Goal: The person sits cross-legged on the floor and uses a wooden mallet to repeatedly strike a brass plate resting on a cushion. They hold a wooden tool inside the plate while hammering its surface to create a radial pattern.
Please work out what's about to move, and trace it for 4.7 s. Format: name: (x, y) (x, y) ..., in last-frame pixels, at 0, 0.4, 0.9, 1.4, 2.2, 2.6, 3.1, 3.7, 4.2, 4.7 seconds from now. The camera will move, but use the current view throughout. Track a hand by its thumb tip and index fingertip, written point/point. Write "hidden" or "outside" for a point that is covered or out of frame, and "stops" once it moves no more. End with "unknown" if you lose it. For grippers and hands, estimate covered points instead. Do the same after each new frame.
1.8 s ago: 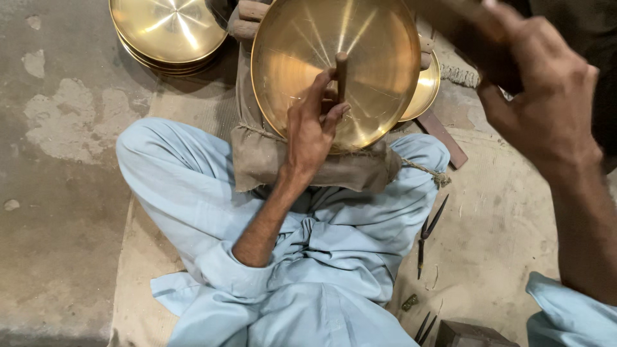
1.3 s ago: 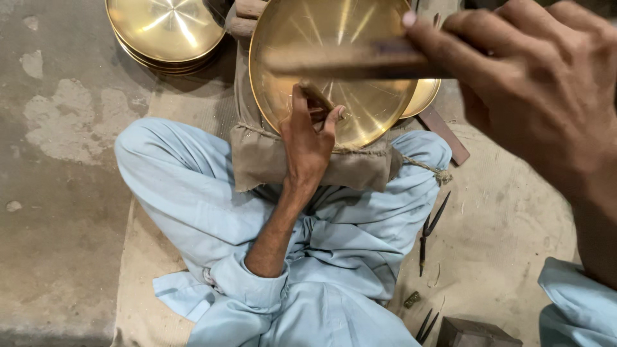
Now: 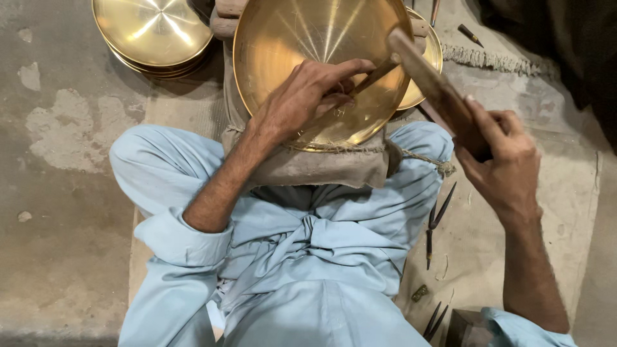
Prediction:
flat wooden mallet: (443, 94) (492, 84) (471, 116) (439, 98) (445, 100) (495, 73) (455, 92) (508, 62) (462, 23) (403, 36)
slim brown chisel tool: (370, 79) (372, 86) (376, 88) (378, 89) (371, 90) (371, 83) (374, 91) (366, 82) (338, 74) (329, 82)
left hand: (349, 102)/(371, 62) (348, 104)/(372, 67) (349, 106)/(378, 70) (346, 98)/(376, 75) (349, 108)/(371, 76) (350, 104)/(372, 64) (351, 111)/(375, 75) (342, 108)/(357, 68) (337, 100)/(333, 67) (334, 106)/(321, 69)
right hand: (454, 147)/(470, 99) (471, 138)/(497, 96) (464, 137)/(489, 99) (460, 136)/(481, 96) (464, 141)/(480, 101) (483, 132)/(510, 85) (493, 124)/(501, 84) (487, 108)/(515, 58) (502, 53)/(496, 8) (507, 40)/(465, 5)

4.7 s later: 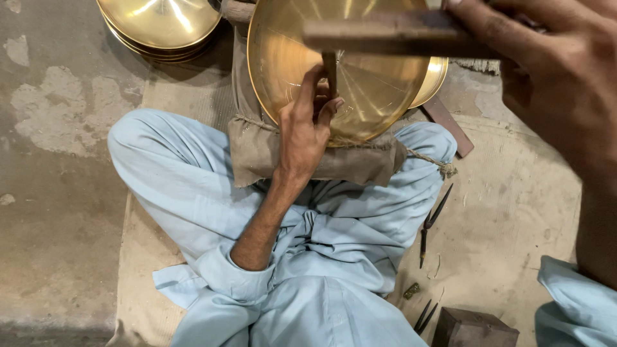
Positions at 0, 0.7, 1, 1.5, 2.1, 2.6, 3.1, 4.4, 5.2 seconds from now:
flat wooden mallet: (410, 35) (390, 51) (396, 48) (396, 43) (397, 44) (412, 49) (438, 78) (475, 104) (477, 124)
slim brown chisel tool: (331, 77) (315, 91) (316, 89) (319, 87) (325, 86) (343, 83) (370, 85) (372, 83) (376, 86)
left hand: (333, 101)/(323, 63) (339, 105)/(304, 68) (339, 101)/(310, 77) (340, 98)/(318, 80) (341, 101)/(321, 77) (338, 100)/(338, 67) (353, 107)/(368, 71) (350, 105)/(375, 67) (351, 107)/(375, 70)
right hand: (511, 46)/(474, 8) (474, 46)/(444, 14) (490, 47)/(448, 15) (500, 43)/(444, 9) (492, 43)/(449, 2) (504, 77)/(486, 34) (487, 114)/(495, 73) (443, 161)/(477, 126) (469, 137)/(482, 110)

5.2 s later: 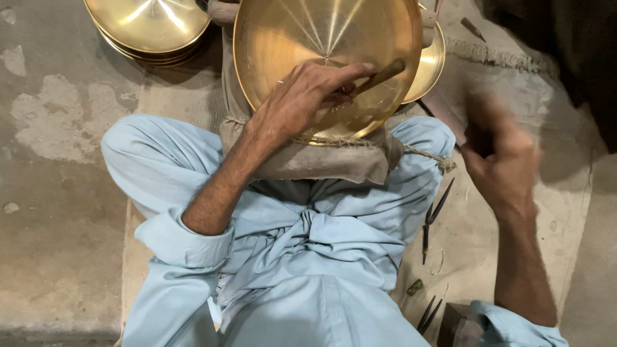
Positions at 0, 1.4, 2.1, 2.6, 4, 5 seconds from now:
flat wooden mallet: (479, 116) (458, 59) (481, 94) (439, 117) (477, 107) (473, 120)
slim brown chisel tool: (374, 81) (352, 74) (371, 94) (372, 104) (373, 92) (372, 96)
left hand: (350, 103)/(373, 65) (341, 97)/(347, 58) (347, 115)/(372, 79) (342, 121)/(375, 91) (344, 100)/(376, 76) (343, 106)/(371, 83)
right hand: (472, 129)/(484, 101) (493, 102)/(485, 46) (477, 141)/(508, 108) (459, 148)/(480, 118) (454, 151)/(487, 120) (453, 150)/(494, 117)

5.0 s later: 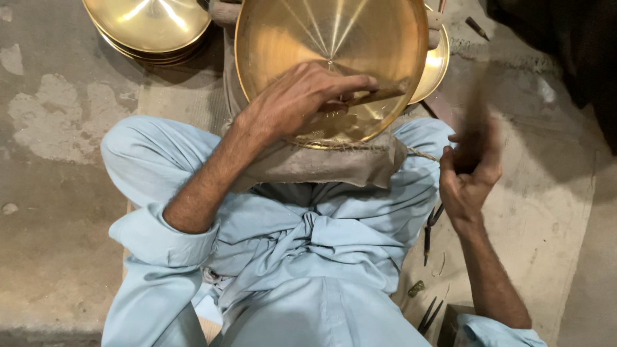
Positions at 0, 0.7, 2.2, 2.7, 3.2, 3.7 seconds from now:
flat wooden mallet: (474, 120) (463, 109) (397, 41) (395, 47) (466, 65) (459, 103)
slim brown chisel tool: (373, 96) (372, 93) (326, 74) (323, 79) (364, 79) (371, 96)
left hand: (344, 106)/(372, 83) (342, 112)/(368, 75) (326, 94)/(315, 56) (333, 98)/(319, 60) (342, 100)/(361, 68) (345, 105)/(375, 84)
right hand: (454, 150)/(496, 118) (459, 143)/(492, 101) (493, 60)/(464, 19) (499, 58)/(452, 17) (476, 120)/(499, 66) (441, 159)/(472, 129)

